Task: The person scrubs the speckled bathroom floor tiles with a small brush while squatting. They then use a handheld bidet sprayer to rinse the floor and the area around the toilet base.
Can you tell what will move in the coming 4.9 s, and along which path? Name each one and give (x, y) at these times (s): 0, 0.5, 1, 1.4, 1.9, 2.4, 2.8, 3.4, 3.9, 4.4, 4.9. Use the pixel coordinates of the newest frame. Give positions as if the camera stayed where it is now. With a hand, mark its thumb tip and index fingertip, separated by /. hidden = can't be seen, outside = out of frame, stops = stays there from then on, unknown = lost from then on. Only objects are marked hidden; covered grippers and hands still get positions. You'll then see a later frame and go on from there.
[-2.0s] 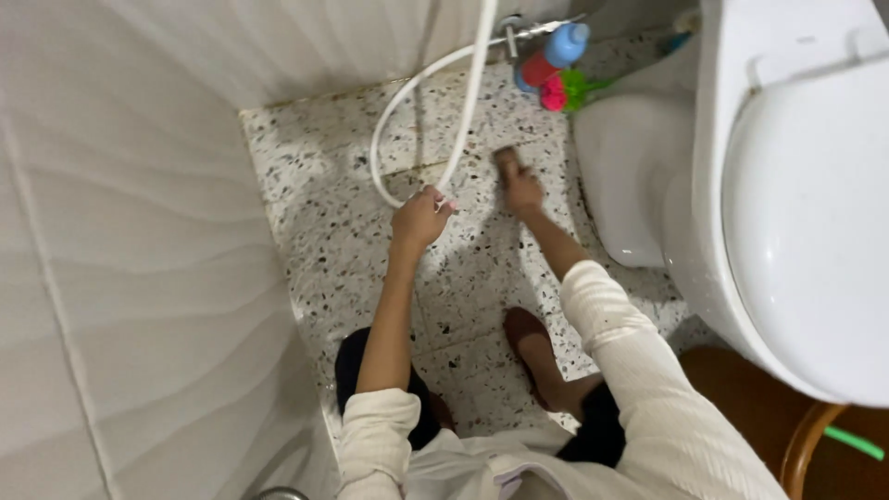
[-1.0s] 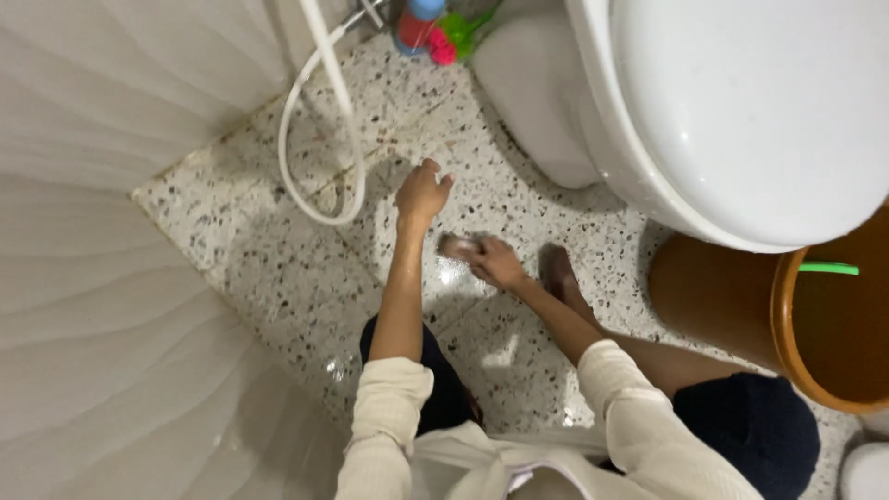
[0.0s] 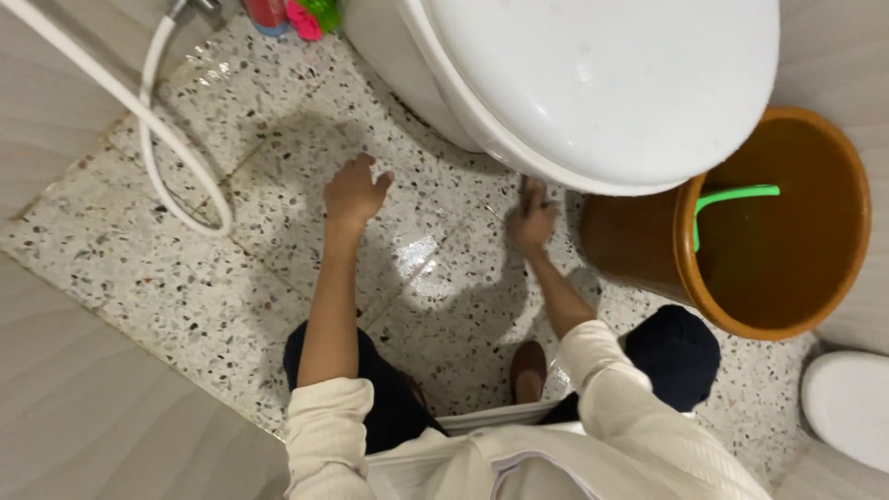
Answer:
small brown wooden scrub brush: (531, 193) (461, 196) (406, 234) (355, 225) (300, 132) (309, 104) (411, 154) (479, 218) (553, 196) (491, 176) (403, 247)
left hand: (394, 175)/(373, 163) (400, 174)/(379, 159) (380, 178)/(357, 165) (343, 183)/(320, 170) (251, 194)/(246, 183) (262, 181)/(257, 166) (317, 170)/(305, 156) (385, 171)/(369, 158) (419, 178)/(402, 158) (419, 179)/(399, 161) (338, 259)/(306, 247)
right hand: (519, 211)/(532, 190) (467, 200)/(476, 193) (429, 217)/(421, 222) (366, 227)/(356, 203) (316, 163)/(297, 133) (314, 142)/(306, 111) (403, 183)/(407, 154) (494, 223)/(494, 213) (546, 187)/(559, 181) (477, 203)/(488, 181) (414, 246)/(414, 233)

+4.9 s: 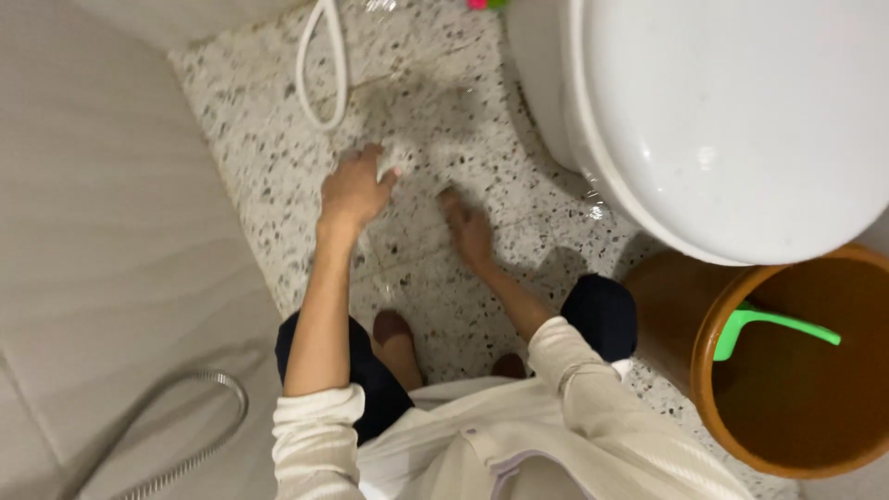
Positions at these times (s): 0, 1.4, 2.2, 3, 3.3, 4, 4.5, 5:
small brown wooden scrub brush: (453, 206) (302, 254) (455, 163) (601, 222) (609, 256) (618, 359) (656, 428) (647, 409)
left hand: (396, 169)/(376, 147) (253, 374)/(221, 354) (374, 282)/(346, 250) (558, 226)/(541, 205) (584, 260)/(573, 242) (620, 299)/(624, 278) (630, 311)/(636, 287) (635, 344)/(645, 326)
right hand: (463, 210)/(469, 199) (323, 270)/(307, 260) (447, 190)/(457, 175) (586, 218)/(604, 210) (584, 259)/(602, 251) (603, 367)/(622, 368) (640, 397)/(653, 407) (629, 401)/(654, 408)

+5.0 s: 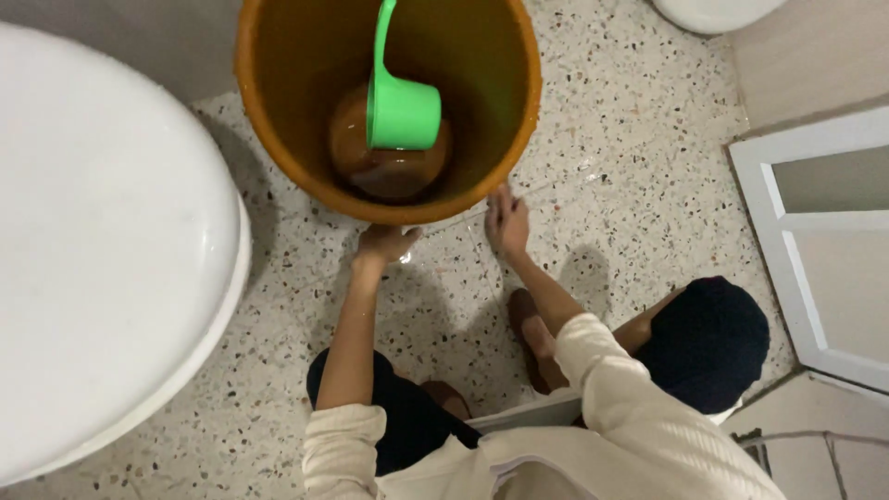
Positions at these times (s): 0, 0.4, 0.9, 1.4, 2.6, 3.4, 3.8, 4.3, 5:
small brown wooden scrub brush: (499, 199) (538, 196) (553, 180) (594, 128) (488, 222) (334, 250) (308, 289) (325, 280) (324, 249)
left hand: (419, 228)/(403, 208) (442, 226)/(437, 212) (461, 222)/(458, 202) (465, 222)/(455, 201) (414, 226)/(405, 210) (318, 304)/(303, 297) (305, 347)/(281, 338) (296, 342)/(279, 339) (293, 336)/(279, 337)
right hand: (491, 217)/(497, 191) (543, 208)/(560, 186) (559, 197)/(571, 171) (590, 152)/(604, 137) (483, 217)/(484, 206) (352, 279)/(342, 261) (311, 308)/(300, 296) (335, 307)/(326, 290) (333, 282)/(330, 262)

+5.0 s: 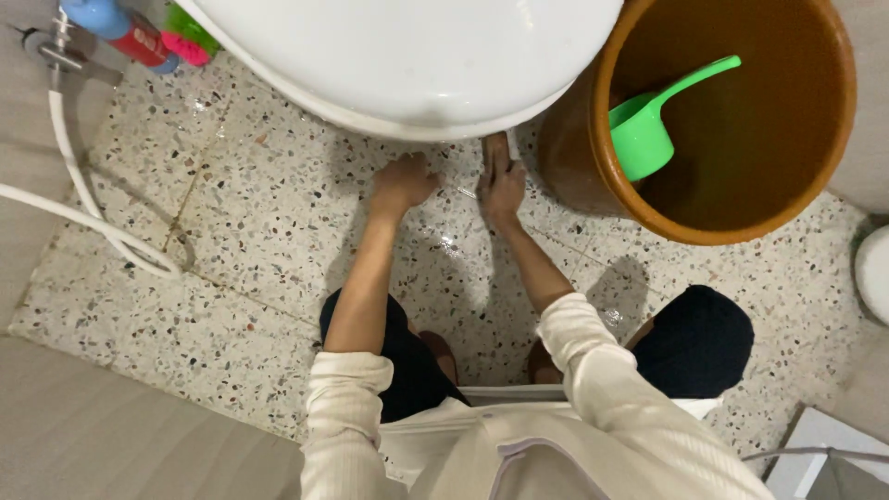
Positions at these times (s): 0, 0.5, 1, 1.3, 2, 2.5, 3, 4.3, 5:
small brown wooden scrub brush: (496, 151) (423, 163) (483, 238) (539, 234) (575, 217) (507, 224) (497, 224) outside hidden
left hand: (442, 177)/(422, 170) (428, 170)/(414, 149) (472, 173)/(457, 149) (498, 173)/(482, 166) (521, 172)/(505, 153) (502, 203)/(479, 196) (458, 257)/(441, 256) outside unknown
right hand: (476, 179)/(486, 165) (415, 190)/(422, 166) (499, 244)/(503, 225) (537, 253)/(551, 230) (552, 232)/(575, 215) (503, 244)/(504, 213) (492, 243)/(500, 212) unknown

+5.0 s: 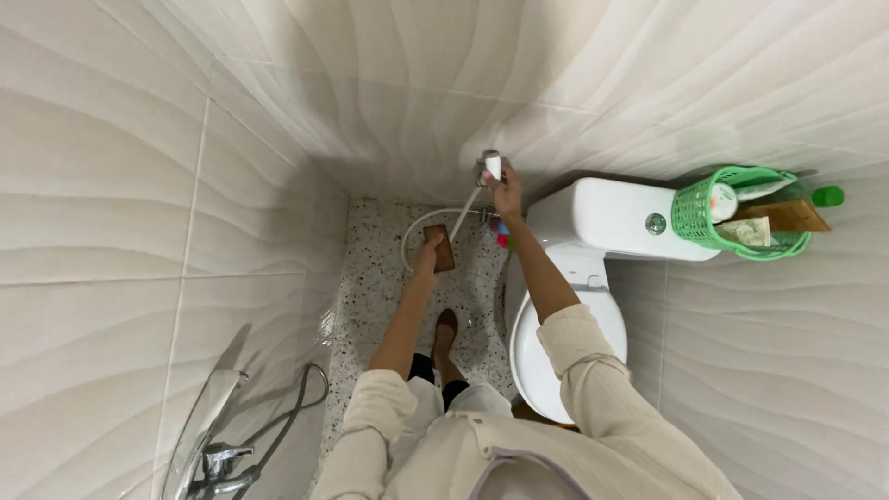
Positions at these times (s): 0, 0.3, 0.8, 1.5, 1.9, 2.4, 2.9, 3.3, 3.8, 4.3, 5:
small brown wooden scrub brush: (439, 247) (443, 219) (456, 215) (469, 231) (463, 231) (462, 229) (467, 226) (482, 238) (501, 219) (713, 225) (720, 228)
white handheld bidet sprayer: (492, 168) (490, 163) (477, 261) (484, 270) (481, 267) (486, 268) (488, 266) (488, 280) (501, 276) (523, 295) (530, 292)
left hand: (442, 232)/(430, 239) (442, 203)/(443, 207) (456, 199)/(463, 210) (460, 213)/(479, 224) (454, 212)/(468, 218) (458, 209)/(475, 220) (466, 207)/(478, 218) (484, 214)/(495, 233) (509, 232)/(494, 209) (700, 242)/(715, 210) (716, 247)/(728, 220)
right hand: (484, 169)/(494, 163) (487, 170)/(494, 161) (495, 248)/(476, 254) (506, 265)/(481, 281) (502, 262)/(476, 276) (506, 263)/(480, 278) (506, 262)/(480, 275) (505, 276)/(480, 285) (509, 273)/(489, 287) (501, 284)/(524, 252) (548, 272)/(549, 289)

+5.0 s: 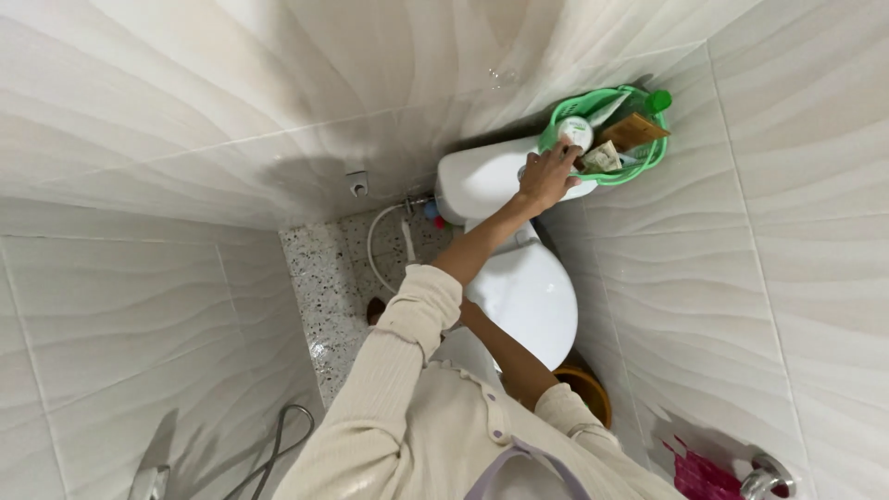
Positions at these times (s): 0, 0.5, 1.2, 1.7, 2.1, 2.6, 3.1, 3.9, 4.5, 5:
white handheld bidet sprayer: (416, 282) (425, 277) (372, 302) (304, 307) (246, 330) (246, 350) (267, 348) (252, 330) (254, 326) (289, 312)
left hand: (577, 176)/(578, 145) (549, 188)/(551, 167) (365, 224)/(375, 236) (292, 310)/(329, 297) (262, 350)/(248, 331) (243, 373)/(261, 348) (263, 371)/(282, 353) (251, 352)/(256, 332) (264, 342)/(280, 334) (296, 335)/(299, 331)
right hand: (409, 264)/(425, 277) (428, 283)/(441, 276) (364, 331)/(373, 293) (302, 335)/(301, 305) (231, 367)/(238, 340) (234, 288)/(242, 299) (238, 252)/(239, 264) (242, 295)/(232, 293) (243, 351)/(252, 345) (281, 330)/(287, 325)

